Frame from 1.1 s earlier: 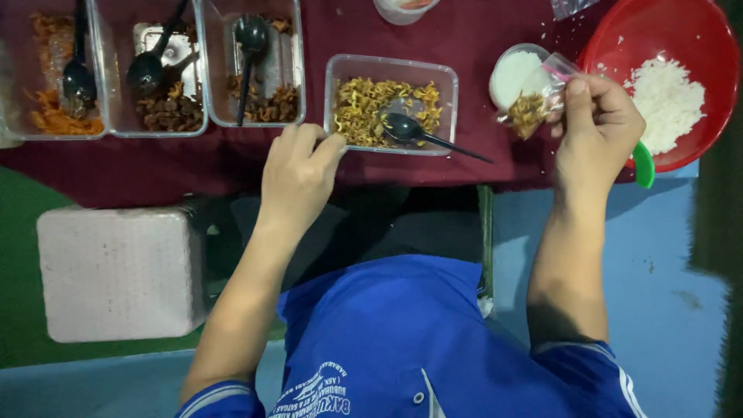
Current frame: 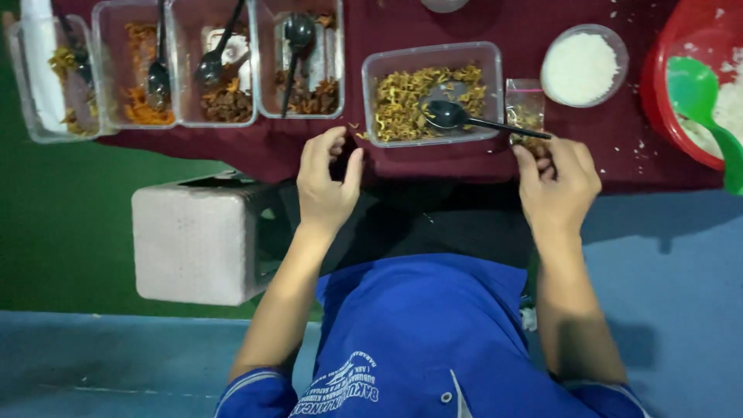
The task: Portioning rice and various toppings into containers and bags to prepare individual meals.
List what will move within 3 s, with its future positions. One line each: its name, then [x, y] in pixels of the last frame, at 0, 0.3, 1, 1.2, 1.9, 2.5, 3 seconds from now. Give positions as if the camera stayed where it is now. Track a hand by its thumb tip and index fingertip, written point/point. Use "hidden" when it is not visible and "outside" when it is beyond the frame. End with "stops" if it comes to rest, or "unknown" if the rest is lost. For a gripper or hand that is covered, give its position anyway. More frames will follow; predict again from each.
clear rectangular container of fried noodles with black spoon: [432, 94] [432, 94] [432, 94] [432, 94] [432, 94] [425, 92] outside
left hand: [356, 147]/[341, 126] [369, 147]/[348, 118] [355, 135]/[357, 129] [360, 119]/[362, 109] [359, 84]/[348, 46] [351, 111]/[358, 98] [108, 17]/[121, 4]
right hand: [526, 143]/[542, 138] [508, 163]/[512, 160] [497, 172]/[498, 165] [502, 170]/[503, 164] [444, 133]/[426, 142] [447, 129]/[441, 142] [344, 98]/[341, 78]

